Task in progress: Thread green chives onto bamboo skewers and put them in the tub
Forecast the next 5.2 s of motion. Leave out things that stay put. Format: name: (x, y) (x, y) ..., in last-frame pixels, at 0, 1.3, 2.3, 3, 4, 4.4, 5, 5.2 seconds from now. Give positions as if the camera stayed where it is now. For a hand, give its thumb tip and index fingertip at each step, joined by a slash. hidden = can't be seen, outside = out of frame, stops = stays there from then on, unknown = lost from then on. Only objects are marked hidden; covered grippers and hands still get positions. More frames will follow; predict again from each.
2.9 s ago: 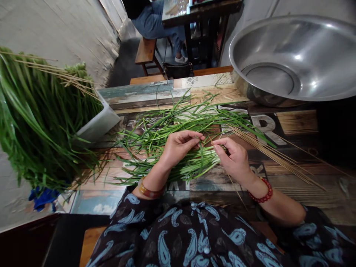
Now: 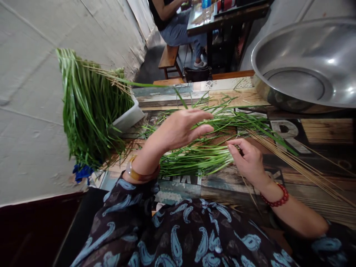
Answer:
single green chive stalk: hidden hidden hidden (189, 115) (178, 126) (175, 126) (173, 127) (204, 138)
left hand: (212, 132)/(211, 125) (170, 130)/(171, 132) unknown

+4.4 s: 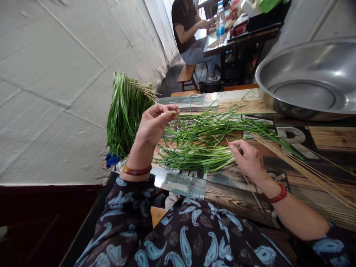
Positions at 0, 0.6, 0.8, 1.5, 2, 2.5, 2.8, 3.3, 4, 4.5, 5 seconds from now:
bamboo skewer threaded with chives: (212, 158) (213, 157) (216, 156) (222, 154) (222, 155) stops
single green chive stalk: (188, 121) (187, 123) (210, 135) (213, 137) (213, 138) (214, 138) (213, 138) (214, 142) (210, 145) stops
left hand: (175, 114)/(168, 116) (180, 110)/(181, 111) (207, 127)/(207, 130) (226, 135)/(225, 138) (225, 135)/(225, 138) (226, 136)/(226, 138) (225, 136)/(225, 139) (226, 137)/(226, 139) (212, 130)/(214, 131) (221, 143)/(225, 147) (220, 144)/(223, 147)
right hand: (232, 146)/(230, 147) (233, 145)/(230, 146) (233, 145)/(230, 145) (235, 143)/(229, 139) (234, 143)/(228, 140) (234, 143)/(228, 140) (234, 143)/(228, 141) (233, 143)/(234, 135) (233, 145)/(231, 143) stops

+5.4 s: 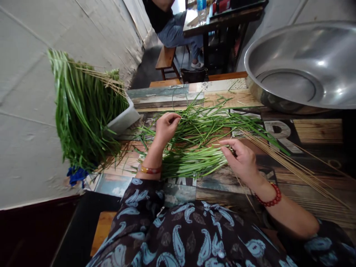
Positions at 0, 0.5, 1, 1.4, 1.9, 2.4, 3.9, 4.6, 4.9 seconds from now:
bamboo skewer threaded with chives: (205, 160) (204, 162) (201, 163) (201, 164) (208, 162) (210, 159) stops
single green chive stalk: hidden (188, 120) (181, 108) (178, 85) (202, 130) (199, 127) (191, 130) stops
left hand: (180, 119)/(183, 119) (176, 118)/(175, 119) (154, 80)/(154, 81) (155, 44)/(158, 23) (216, 132)/(214, 124) (215, 141)/(220, 120) (218, 138)/(215, 140) stops
right hand: (222, 148)/(220, 145) (223, 147)/(220, 145) (222, 148)/(219, 145) (223, 148)/(219, 146) (224, 147)/(219, 142) (224, 146)/(220, 135) stops

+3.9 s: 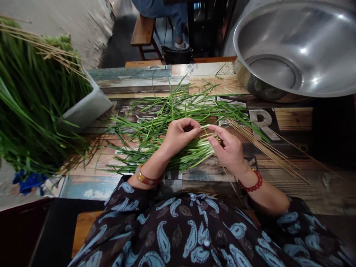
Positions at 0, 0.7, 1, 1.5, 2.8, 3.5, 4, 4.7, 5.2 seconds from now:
bamboo skewer threaded with chives: (197, 153) (197, 152) (197, 152) (197, 153) (197, 156) (192, 154) (192, 154) stops
single green chive stalk: (174, 121) (174, 119) (174, 119) (174, 118) (175, 128) (180, 141) (181, 138) (182, 137) hidden
limp green chive leaf: hidden hidden hidden hidden hidden hidden hidden (173, 95) (176, 87)
left hand: (203, 130)/(201, 132) (203, 129)/(200, 131) (202, 129)/(200, 131) (201, 128)/(201, 132) (204, 137)/(205, 138) (183, 134)/(190, 137) (182, 118)/(180, 119) (167, 104)/(163, 105) (168, 102)/(163, 102)
right hand: (210, 138)/(207, 127) (210, 138)/(207, 125) (210, 138)/(207, 125) (210, 138)/(206, 125) (209, 138)/(206, 131) (209, 140)/(206, 136) stops

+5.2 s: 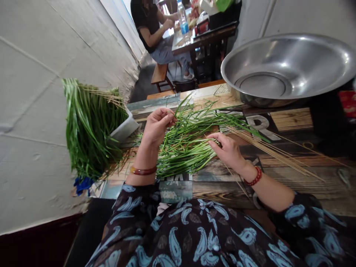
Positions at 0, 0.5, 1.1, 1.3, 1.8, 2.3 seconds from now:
limp green chive leaf: (180, 106) (177, 98) (172, 94) (177, 105) (151, 99) (176, 119)
left hand: (176, 116)/(173, 116) (171, 104)/(165, 105) (164, 73)/(155, 78) (172, 78)/(159, 80) (147, 82)/(141, 82) (170, 125)/(171, 116)

